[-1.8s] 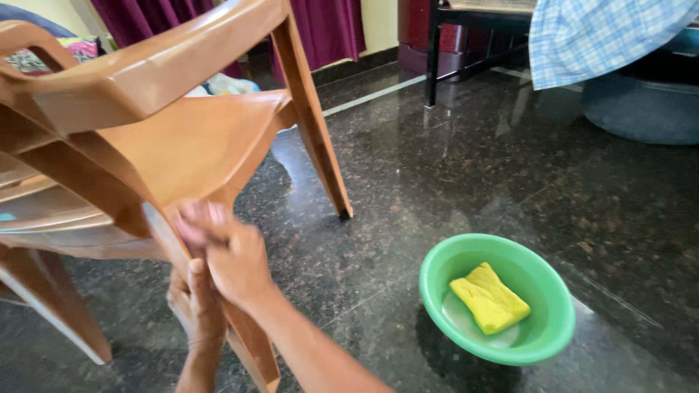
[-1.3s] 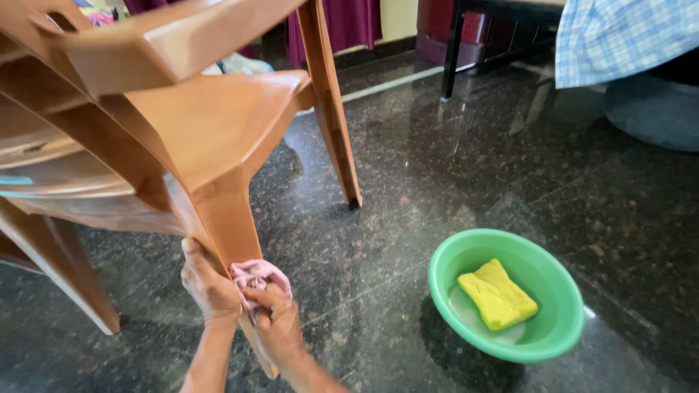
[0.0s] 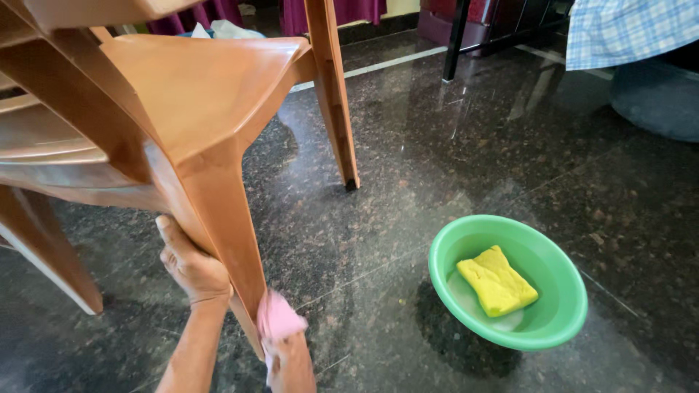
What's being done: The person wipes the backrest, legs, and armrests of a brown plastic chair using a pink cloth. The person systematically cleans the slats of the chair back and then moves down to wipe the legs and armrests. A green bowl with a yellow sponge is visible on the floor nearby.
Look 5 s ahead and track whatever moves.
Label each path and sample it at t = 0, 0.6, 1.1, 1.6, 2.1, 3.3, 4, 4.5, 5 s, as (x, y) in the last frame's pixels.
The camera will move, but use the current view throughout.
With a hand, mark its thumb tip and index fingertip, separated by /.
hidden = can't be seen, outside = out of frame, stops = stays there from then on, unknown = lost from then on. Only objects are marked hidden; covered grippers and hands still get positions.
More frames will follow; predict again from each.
pink cloth: (278, 321) (289, 292) (238, 241) (239, 256) (282, 323) (238, 170) (268, 242) (213, 161) (222, 200)
brown plastic chair: (175, 109) (189, 110) (179, 121) (182, 115) (187, 114) (164, 102) (166, 92) (160, 100) (165, 109)
left hand: (165, 224)/(205, 220) (189, 219)/(193, 219) (153, 235)/(193, 223) (153, 227)/(192, 212) (165, 228)/(199, 223) (174, 224)/(194, 222) (181, 216)/(197, 216) (163, 217)/(198, 214) (175, 224)/(201, 223)
right hand: (267, 336)/(261, 322) (267, 332)/(269, 330) (238, 283)/(223, 271) (250, 289)/(239, 270) (257, 314)/(257, 308) (231, 216)/(220, 185) (244, 271)/(240, 245) (214, 212)/(184, 179) (219, 225)/(209, 206)

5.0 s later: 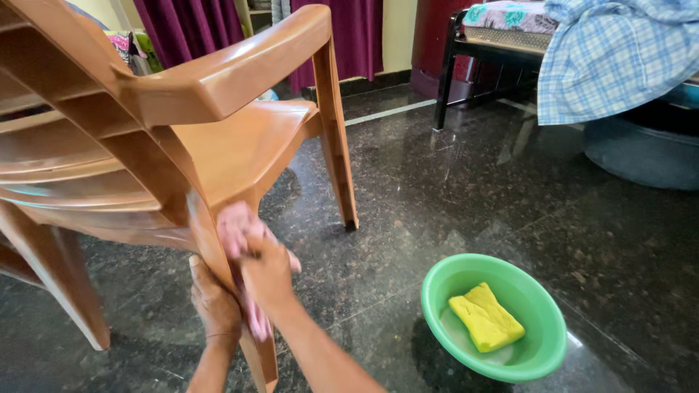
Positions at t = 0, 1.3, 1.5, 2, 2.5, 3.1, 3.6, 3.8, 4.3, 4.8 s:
pink cloth: (245, 242) (226, 93) (214, 79) (262, 116) (234, 144) (234, 115) (152, 128) (92, 136) (29, 90) outside
left hand: (202, 263)/(223, 261) outside outside/(196, 28) outside outside outside outside outside outside outside
right hand: (241, 264)/(233, 248) (177, 41)/(176, 33) outside outside outside outside outside outside outside outside

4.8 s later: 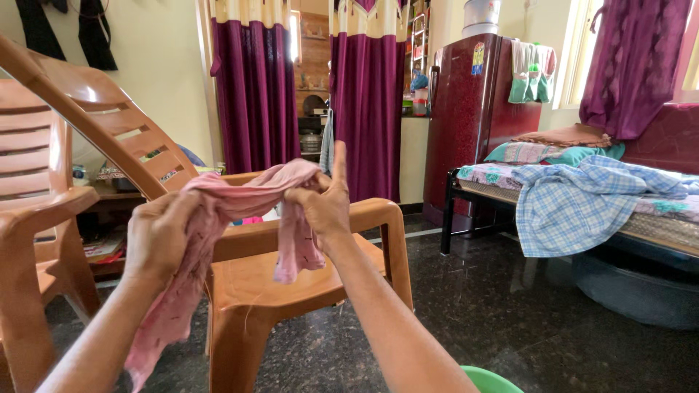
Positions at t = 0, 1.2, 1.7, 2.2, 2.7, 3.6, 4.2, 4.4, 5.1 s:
pink cloth: (224, 218) (272, 246) (211, 290) (288, 281) (248, 330) (236, 285) (241, 286) (160, 329) (284, 272)
brown plastic chair: (257, 278) (257, 278) (275, 269) (264, 273) (293, 278) (304, 262) (283, 267) (295, 265) (325, 258)
left hand: (193, 194)/(204, 201) (242, 190)/(245, 190) (233, 213)/(217, 216) (268, 220)/(275, 208) (300, 215)/(287, 219) (201, 233)/(209, 222) (203, 249)/(201, 238) (171, 301)/(172, 291) (292, 191)/(300, 182)
right hand: (283, 195)/(313, 154) (293, 149)/(275, 158) (313, 201)/(319, 202) (319, 189)/(318, 195) (301, 175)/(317, 198) (307, 166)/(310, 194) (303, 171)/(316, 208) (302, 174)/(315, 211) (304, 170)/(303, 167)

